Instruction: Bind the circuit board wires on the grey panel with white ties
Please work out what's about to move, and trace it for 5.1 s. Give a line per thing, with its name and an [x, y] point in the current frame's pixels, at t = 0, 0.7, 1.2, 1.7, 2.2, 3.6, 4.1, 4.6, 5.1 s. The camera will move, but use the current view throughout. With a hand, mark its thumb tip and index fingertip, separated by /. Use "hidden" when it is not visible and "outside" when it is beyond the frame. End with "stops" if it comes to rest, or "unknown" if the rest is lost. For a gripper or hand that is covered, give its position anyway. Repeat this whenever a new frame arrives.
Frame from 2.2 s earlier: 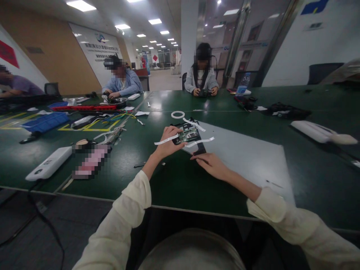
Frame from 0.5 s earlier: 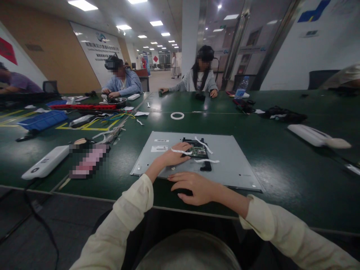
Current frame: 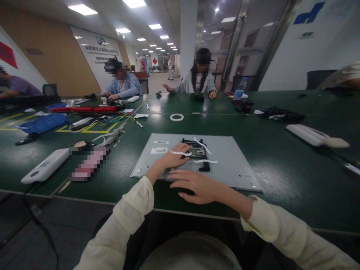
white tie strip: [181, 153] [181, 154] [181, 154] [181, 154] [181, 154] [181, 154] [180, 138] [177, 147] [179, 144]
white tie strip: [205, 161] [205, 161] [205, 161] [205, 161] [205, 161] [199, 154] [197, 151] [194, 158] [197, 158]
left hand: [188, 158]/[193, 149] [189, 160]/[195, 149] [189, 162]/[195, 149] [191, 162]/[195, 149] [191, 162]/[195, 149] [190, 161]/[195, 150] [188, 141]/[193, 137] [198, 154]/[198, 159] [196, 158]/[195, 159]
right hand: [182, 193]/[171, 187] [206, 144]/[198, 141] [199, 142]/[193, 140] [206, 144]/[204, 137] [207, 148]/[205, 138] [205, 152]/[205, 154] [205, 148]/[205, 151] [202, 156]/[202, 158] [201, 157]/[202, 160]

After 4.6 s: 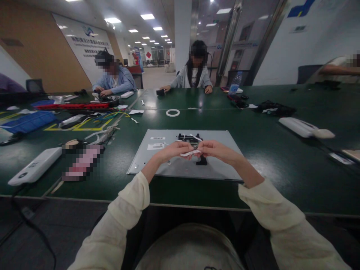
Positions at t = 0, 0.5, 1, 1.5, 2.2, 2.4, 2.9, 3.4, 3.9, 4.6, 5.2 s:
white tie strip: [173, 143] [175, 140] [175, 142] [187, 150] [189, 152] [189, 152] [188, 155] [204, 142] [192, 148] [187, 149] [181, 148]
white tie strip: [191, 153] [193, 152] [195, 151] [202, 154] stops
left hand: [194, 149]/[194, 154] [192, 153]/[191, 154] [191, 153]/[188, 157] [198, 153]/[193, 159] [195, 157]/[190, 160] [193, 157]/[189, 159] [190, 157]/[189, 158] [192, 158]/[189, 160] [184, 141]/[181, 153] [182, 141]/[178, 145] [175, 139]/[172, 141]
right hand: [198, 150]/[198, 153] [197, 152]/[199, 155] [200, 151]/[201, 154] [206, 152]/[208, 155] [212, 154]/[214, 152] [214, 152]/[215, 150] [198, 153]/[195, 150] [209, 143]/[206, 141] [203, 149]/[199, 147] [199, 157]/[194, 156] [190, 155]/[185, 154]

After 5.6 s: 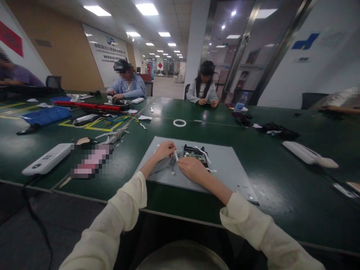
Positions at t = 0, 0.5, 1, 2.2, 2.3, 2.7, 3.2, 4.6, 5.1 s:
grey metal panel: [193, 164] [193, 164] [193, 164] [193, 164] [193, 164] [193, 164] [193, 164] [258, 169] [277, 171]
left hand: [177, 148]/[175, 150] [177, 147]/[175, 150] [176, 148]/[176, 150] [175, 151]/[176, 152] [175, 152]/[175, 152] [174, 153]/[175, 151] [170, 150]/[171, 143] [168, 151]/[169, 150] [168, 152]/[170, 150]
right hand: [180, 166]/[178, 166] [179, 165]/[177, 166] [179, 165]/[176, 165] [179, 169]/[175, 167] [179, 169]/[174, 168] [177, 174]/[175, 174] [175, 192]/[166, 174] [216, 150]/[217, 146] [233, 149]/[235, 145]

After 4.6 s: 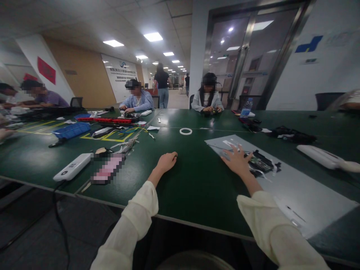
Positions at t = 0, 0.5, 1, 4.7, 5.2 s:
grey metal panel: [270, 175] [291, 177] [302, 178] [280, 170] [280, 170]
right hand: [223, 156]/[224, 152] [241, 154]/[243, 150] [256, 155]/[258, 153] unknown

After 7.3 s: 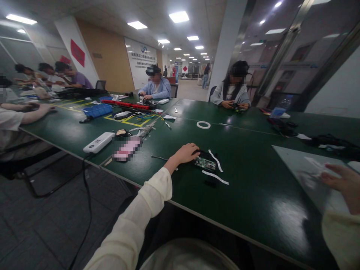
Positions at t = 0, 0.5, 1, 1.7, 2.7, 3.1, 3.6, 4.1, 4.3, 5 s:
grey metal panel: [323, 184] [323, 184] [323, 184] [338, 200] [326, 210] [310, 204] [296, 214] [298, 231] [284, 233] [277, 232]
circuit board with black bracket and wires: [205, 163] [205, 163] [205, 163] [205, 163] [205, 162] [199, 157] [205, 148] [222, 166] [223, 168] [202, 164]
white tie strip: hidden [308, 170] [295, 166] [277, 161] [250, 168] [232, 170] [211, 183] [226, 211] [298, 231] outside
white tie strip: [215, 177] [215, 177] [215, 177] [215, 177] [216, 177] [209, 171] [218, 164] [235, 185] [235, 186] [220, 178]
white tie strip: [216, 160] [216, 160] [216, 160] [216, 160] [217, 161] [211, 155] [220, 146] [236, 166] [237, 168] [212, 159]
left hand: [200, 154]/[200, 151] [200, 154]/[200, 151] [200, 154]/[200, 151] [203, 165]/[204, 143] [202, 171]/[206, 148] [194, 164]/[198, 144] [199, 157]/[202, 135] [216, 175]/[223, 152] [215, 175]/[221, 150] [207, 149]/[205, 147]

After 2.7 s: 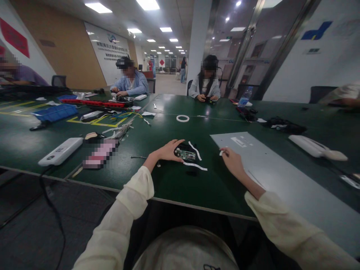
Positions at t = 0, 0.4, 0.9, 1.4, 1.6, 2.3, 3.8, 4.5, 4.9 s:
grey metal panel: [273, 176] [261, 174] [252, 185] [251, 199] [246, 204] [243, 204] [221, 185] [227, 187] [216, 173]
circuit board with black bracket and wires: [185, 154] [178, 150] [182, 141] [200, 155] [200, 157] [182, 156] stops
white tie strip: [222, 153] [203, 157] [182, 170] [188, 192] [247, 194] [296, 234] [246, 168] [274, 165] [256, 148]
white tie strip: [195, 166] [188, 162] [193, 154] [210, 170] [210, 171] [197, 167] stops
white tie strip: [196, 151] [189, 146] [195, 137] [211, 153] [212, 155] [191, 150] stops
left hand: [183, 163]/[185, 140] [174, 158]/[177, 137] [177, 150]/[179, 128] [195, 164]/[200, 142] [194, 164]/[198, 141] [186, 141]/[185, 139] [171, 151]/[163, 148] [170, 149]/[163, 150] [168, 148]/[159, 151]
right hand: [224, 153]/[220, 151] [206, 157]/[201, 154] [185, 170]/[179, 164] [192, 207]/[183, 184] [248, 208]/[241, 184] [295, 249]/[298, 217] [240, 179]/[239, 163] [262, 171]/[266, 160] [246, 154]/[249, 145]

